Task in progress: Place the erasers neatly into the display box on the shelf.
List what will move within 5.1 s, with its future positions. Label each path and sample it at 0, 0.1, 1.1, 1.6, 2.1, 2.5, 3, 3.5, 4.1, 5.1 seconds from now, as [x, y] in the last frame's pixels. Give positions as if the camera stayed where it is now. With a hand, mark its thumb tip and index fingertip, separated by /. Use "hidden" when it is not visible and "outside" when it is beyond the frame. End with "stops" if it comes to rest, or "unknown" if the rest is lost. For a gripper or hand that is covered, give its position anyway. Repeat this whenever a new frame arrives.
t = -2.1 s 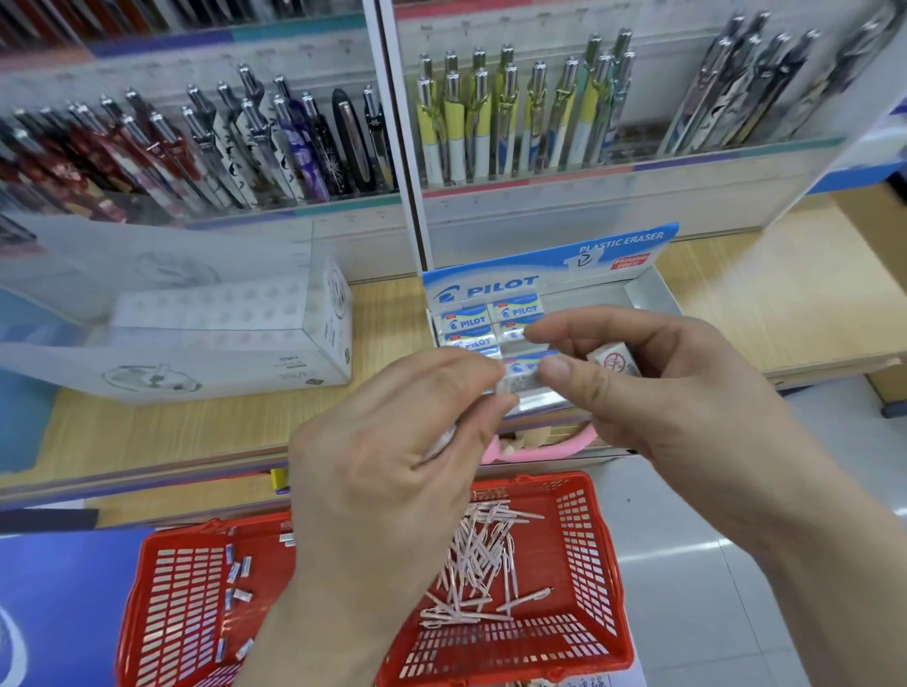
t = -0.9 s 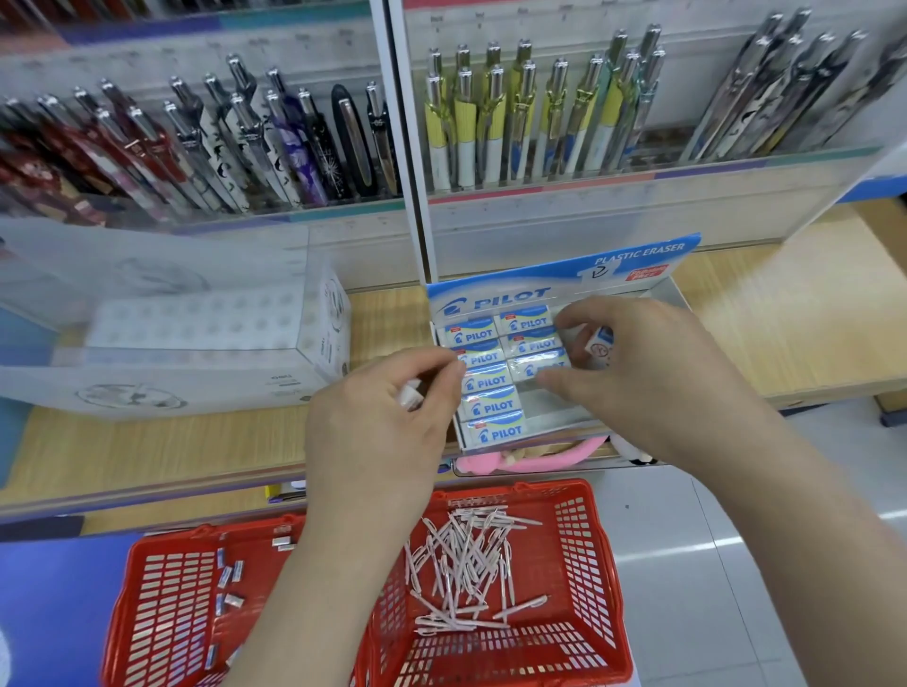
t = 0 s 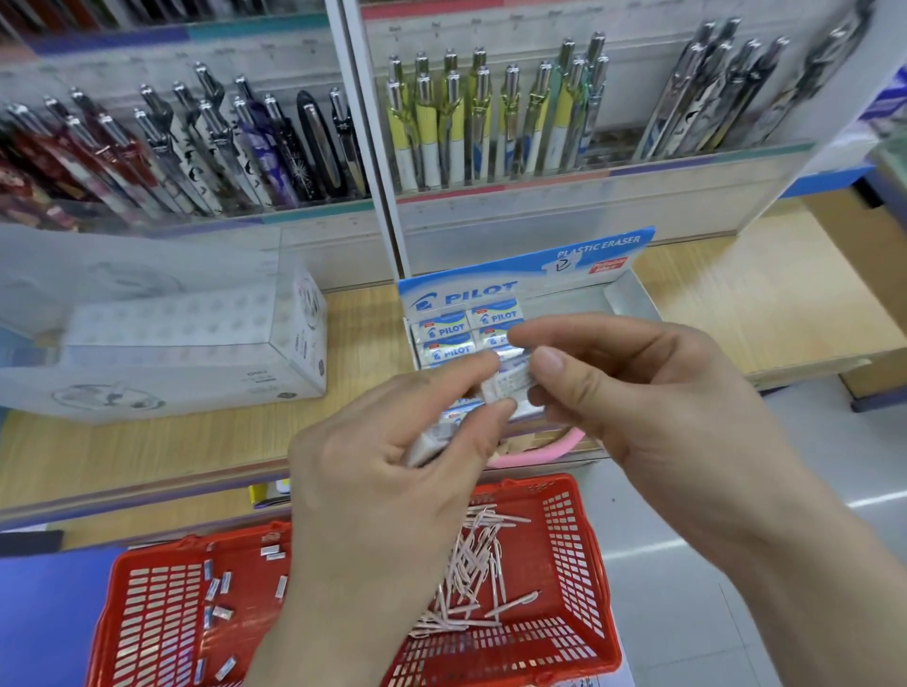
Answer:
blue and white Pilot eraser: hidden hidden hidden [442, 415] [490, 381] [524, 427] [534, 403] [535, 397] [518, 403] hidden
left hand: [529, 404]/[509, 348] [522, 409]/[510, 352] [436, 373]/[439, 362] [417, 291]/[462, 326] [488, 381]/[491, 366] [530, 398]/[529, 362] [521, 381]/[523, 385] [448, 387]/[439, 366] [439, 387]/[430, 365] [439, 413]/[450, 400]
right hand: [540, 363]/[508, 338] [550, 390]/[521, 353] [533, 381]/[528, 359] [426, 453]/[373, 348] [514, 405]/[510, 346] [529, 423]/[501, 329] [549, 422]/[524, 387] [552, 362]/[548, 375] [528, 379]/[528, 356] [471, 411]/[438, 431]

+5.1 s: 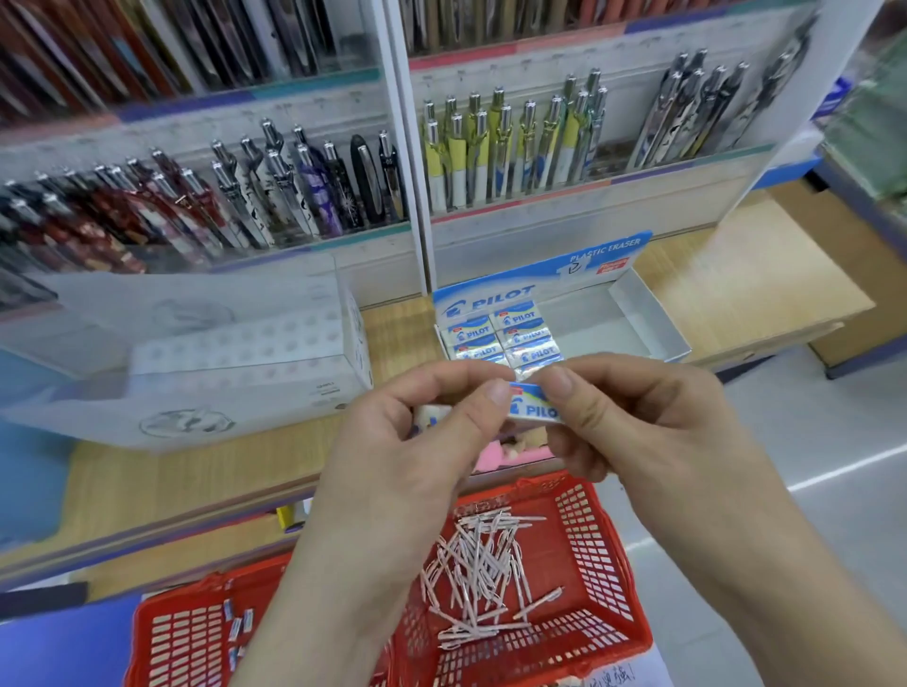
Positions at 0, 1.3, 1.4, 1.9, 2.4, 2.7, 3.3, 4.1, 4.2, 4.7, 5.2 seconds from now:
blue and white Pilot eraser: [530, 405] [558, 302] stops
blue and white Pilot eraser: [431, 419] [431, 376] [426, 375] [559, 359] [591, 352] [588, 313] [571, 317] stops
left hand: [525, 389]/[523, 381] [469, 344]/[445, 316] [462, 341]/[448, 317] [539, 310]/[567, 272] [600, 358]/[588, 326] [476, 371]/[484, 349] [477, 370]/[473, 347] outside outside outside [254, 655]/[233, 624]
right hand: [554, 383]/[520, 407] [582, 306]/[580, 306] [590, 296]/[590, 300] [562, 380]/[543, 374] [610, 377]/[597, 358] [604, 322]/[602, 312] [585, 318]/[581, 316] [360, 588]/[356, 597] [302, 659]/[297, 664] outside [306, 661]/[318, 598]

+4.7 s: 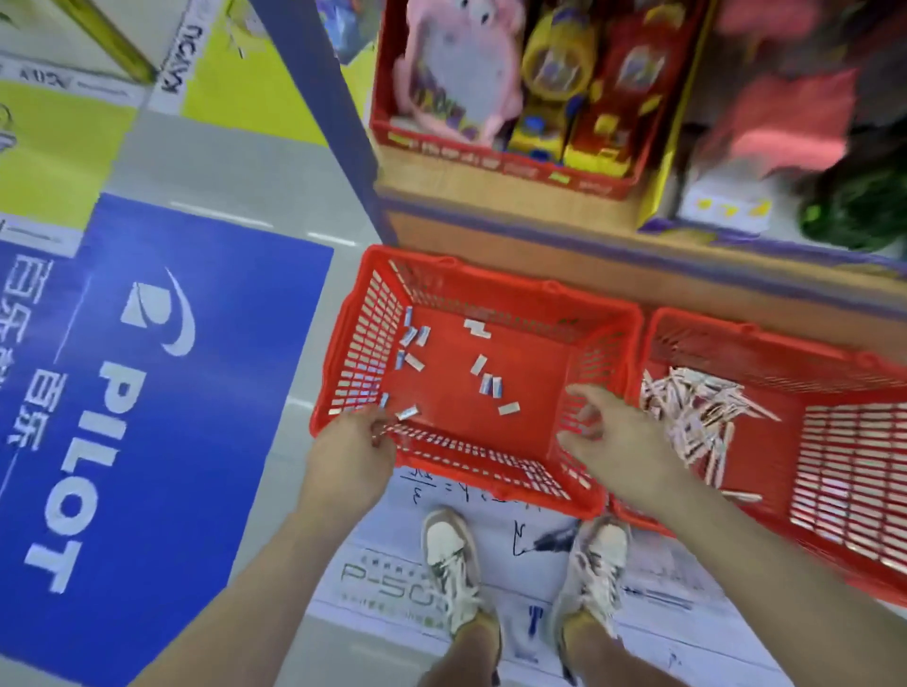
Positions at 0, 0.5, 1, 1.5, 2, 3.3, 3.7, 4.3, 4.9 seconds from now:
left hand: [382, 433]/[395, 413] [426, 366]/[417, 329] [448, 359]/[452, 331] [460, 345]/[461, 339] [475, 329]/[469, 335] unknown
right hand: [556, 438]/[557, 393] [469, 400]/[497, 355] [465, 389]/[461, 362] [479, 363]/[470, 355] [477, 329]/[468, 325] unknown

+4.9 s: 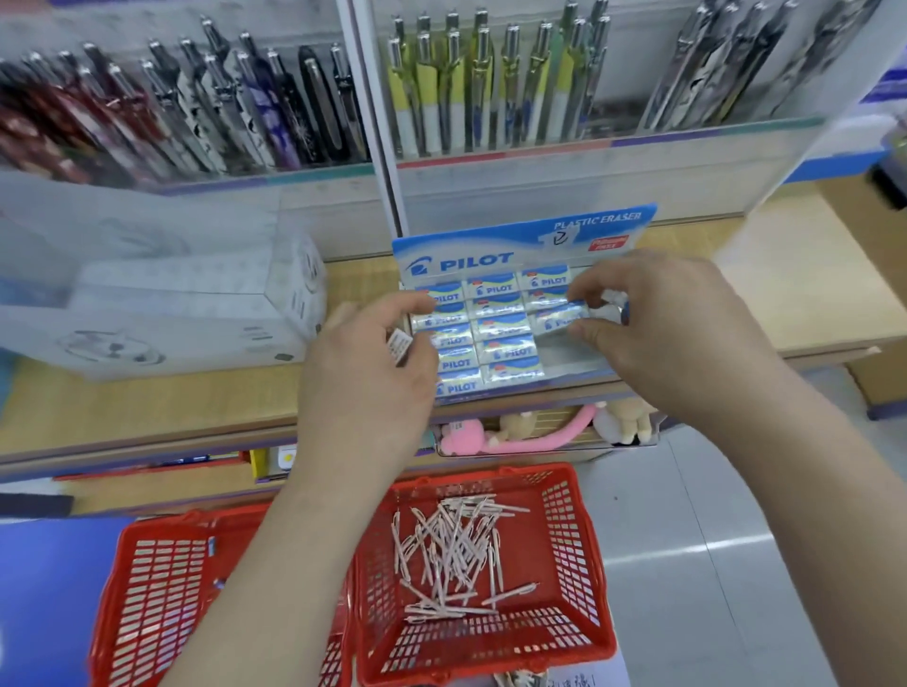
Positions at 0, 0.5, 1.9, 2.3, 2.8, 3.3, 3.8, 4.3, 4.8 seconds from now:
blue and white Pilot eraser: hidden hidden [591, 320] [567, 333] [567, 335] hidden hidden hidden [568, 332]
blue and white Pilot eraser: hidden hidden [692, 326] [679, 329] [662, 333] [643, 338] [618, 403] [569, 336] [576, 351]
left hand: [423, 328]/[438, 295] [423, 334]/[426, 326] [530, 306]/[538, 300] [434, 333]/[432, 305] [432, 336]/[416, 318] [477, 314]/[489, 309] [619, 396]/[613, 381] [535, 310]/[535, 350] [444, 350]/[451, 316]
right hand: [567, 320]/[566, 293] [571, 316]/[568, 286] [586, 347]/[583, 308] [577, 323]/[574, 290] [555, 338]/[583, 310] [588, 257]/[555, 247] [674, 204]/[506, 272] [585, 359]/[575, 321] [590, 346]/[572, 320]

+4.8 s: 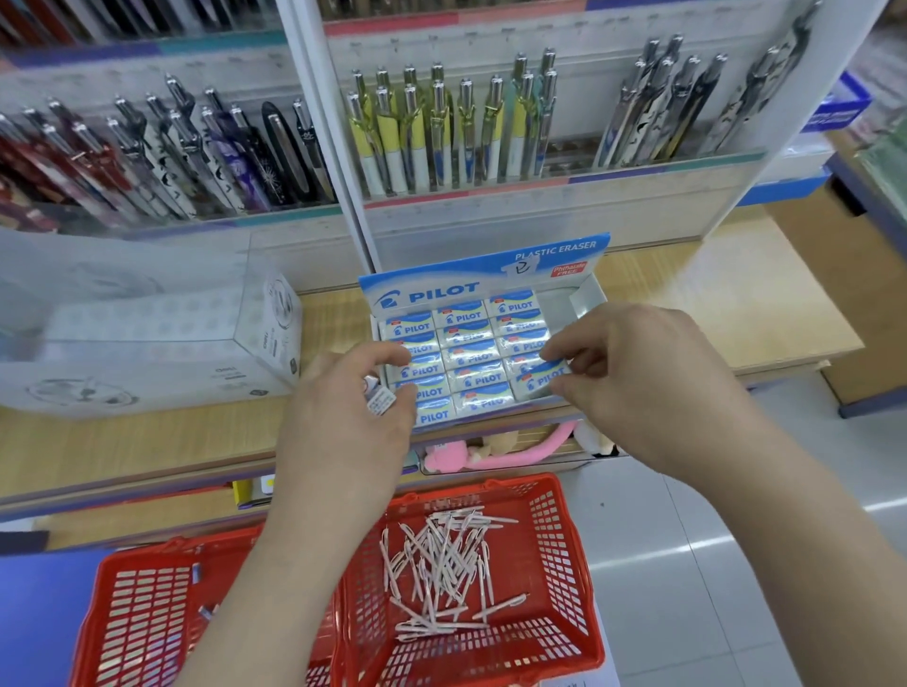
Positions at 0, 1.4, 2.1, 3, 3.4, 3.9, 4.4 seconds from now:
blue and white Pilot eraser: hidden [509, 419] [567, 354] [552, 302] [554, 301] [562, 297] [562, 297]
blue and white Pilot eraser: hidden [493, 390] [474, 375] hidden hidden [530, 349] [569, 348]
left hand: [414, 381]/[420, 349] [540, 432]/[569, 346] [559, 337]/[537, 389] [530, 364]/[513, 319] [508, 362]/[516, 320] [538, 381]/[540, 295] [563, 373]/[565, 334]
right hand: [553, 374]/[537, 348] [511, 412]/[503, 397] [579, 380]/[559, 341] [574, 314]/[571, 298] [561, 309]/[573, 298] [539, 360]/[517, 319] [592, 373]/[592, 345]

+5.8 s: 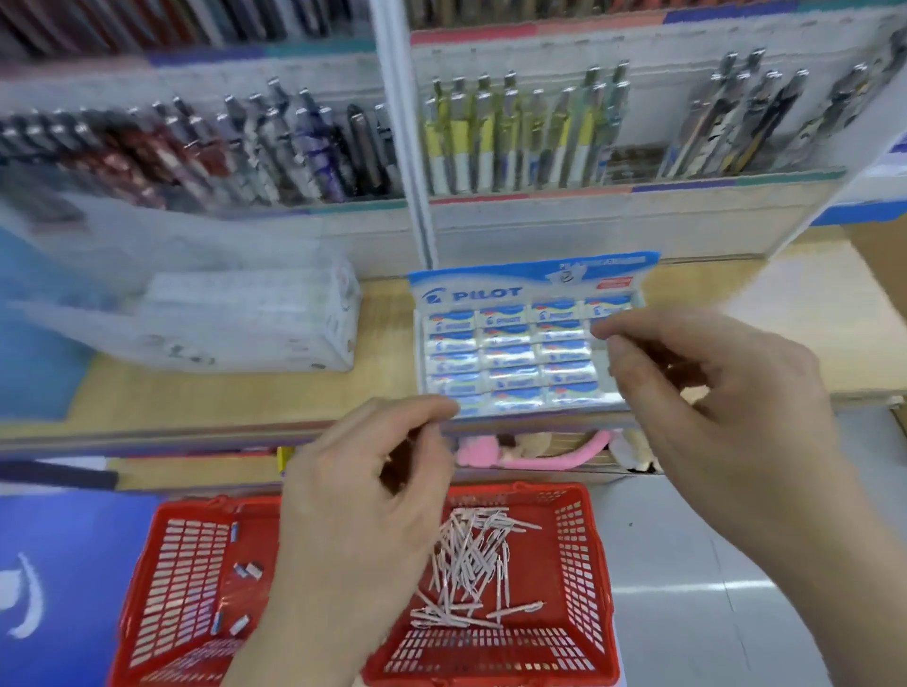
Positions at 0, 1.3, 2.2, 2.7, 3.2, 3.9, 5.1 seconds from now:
handful of Pilot erasers: hidden hidden hidden [245, 573] [234, 547] [52, 680] [456, 550]
handful of Pilot erasers: hidden hidden [288, 537] [295, 560] [256, 557] [86, 666] [649, 564]
left hand: [439, 429]/[467, 410] [206, 636]/[197, 629] [249, 574]/[242, 554] [248, 569]/[255, 559] [240, 532]/[238, 530] [62, 651]/[88, 632] [568, 544]/[564, 534]
right hand: [619, 345]/[592, 333] [291, 604]/[283, 580] [291, 542]/[287, 524] [287, 555]/[282, 553] [247, 531]/[238, 549] [68, 658]/[87, 647] [582, 570]/[604, 508]

